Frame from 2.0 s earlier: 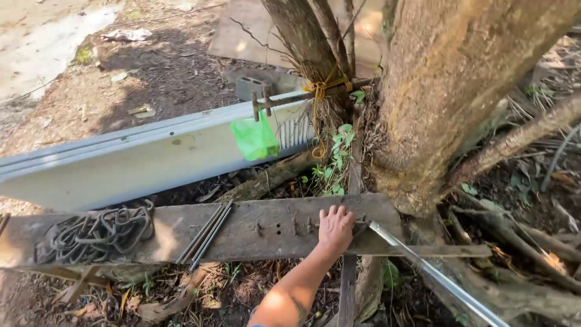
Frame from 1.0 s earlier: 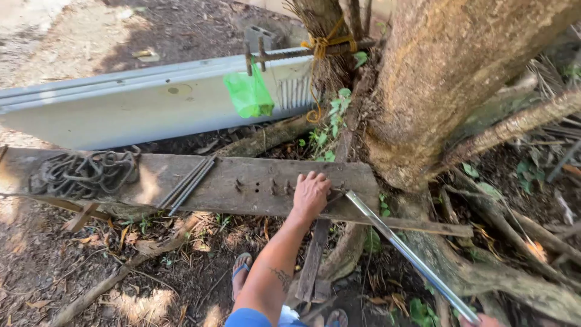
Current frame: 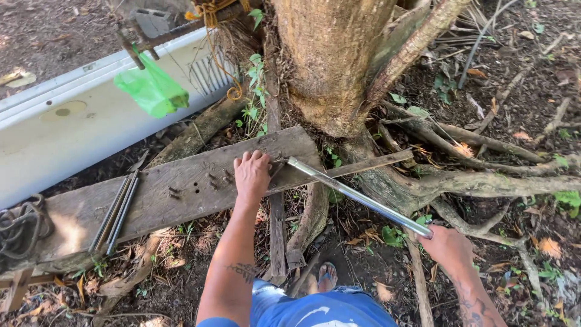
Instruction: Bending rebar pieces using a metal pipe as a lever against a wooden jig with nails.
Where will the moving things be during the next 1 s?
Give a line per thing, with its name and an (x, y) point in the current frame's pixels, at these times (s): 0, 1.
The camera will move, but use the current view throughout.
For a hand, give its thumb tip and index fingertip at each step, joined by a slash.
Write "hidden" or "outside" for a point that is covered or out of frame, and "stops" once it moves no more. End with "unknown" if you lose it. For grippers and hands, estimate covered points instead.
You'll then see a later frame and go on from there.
left hand: (268, 164)/(267, 162) (405, 239)/(395, 230)
right hand: (417, 234)/(423, 239) (406, 241)/(416, 247)

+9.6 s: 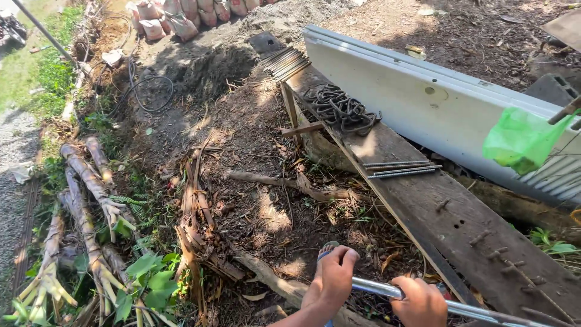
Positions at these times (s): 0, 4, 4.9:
shiny metal pipe: (419, 299) (367, 296) (368, 296)
short bent rebar piece: (543, 300) (554, 278) outside
left hand: (352, 251)/(354, 257) (310, 312)/(308, 304) (309, 312)/(311, 304)
right hand: (393, 287)/(396, 279) (548, 301)/(558, 305) outside

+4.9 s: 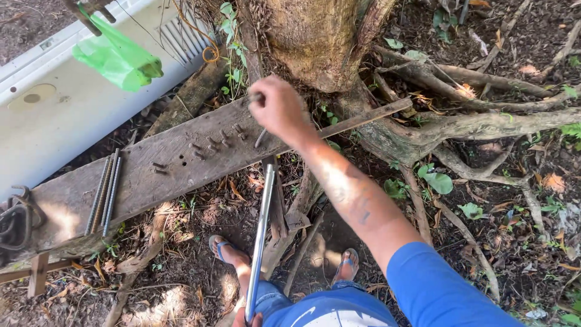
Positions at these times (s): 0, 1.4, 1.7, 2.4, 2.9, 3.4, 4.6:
shiny metal pipe: (260, 243) (262, 262) (262, 251) (263, 244) (346, 158) (380, 157) (373, 87)
short bent rebar piece: (256, 98) (257, 131) (252, 128) (252, 128) (252, 128) (246, 121) (249, 122)
left hand: (260, 311)/(253, 307) (266, 326)/(257, 318) (263, 324)/(254, 316) (264, 313)/(256, 312) (265, 195)/(255, 188) (238, 146)/(236, 140) (235, 150)/(238, 143)
right hand: (253, 101)/(252, 102) (236, 157)/(236, 146) (292, 122)/(290, 112) (299, 125)/(300, 122) (333, 179)/(334, 179) (376, 169)/(385, 163) (373, 95)/(376, 90)

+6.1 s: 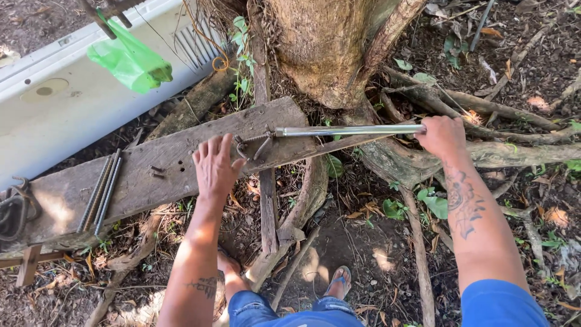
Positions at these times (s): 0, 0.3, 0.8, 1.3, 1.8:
shiny metal pipe: (357, 130) (357, 129) (357, 132) (334, 169) (331, 166)
short bent rebar piece: (254, 139) (255, 139) (254, 132) (249, 134) (245, 131)
left hand: (243, 161)/(230, 139) (246, 162)/(234, 124) (244, 159)/(233, 110) (239, 155)/(230, 103) (235, 156)/(226, 106)
right hand: (415, 136)/(423, 134) (418, 136)/(426, 132) (420, 142)/(427, 145) (382, 209)/(397, 209) (382, 206)/(391, 204)

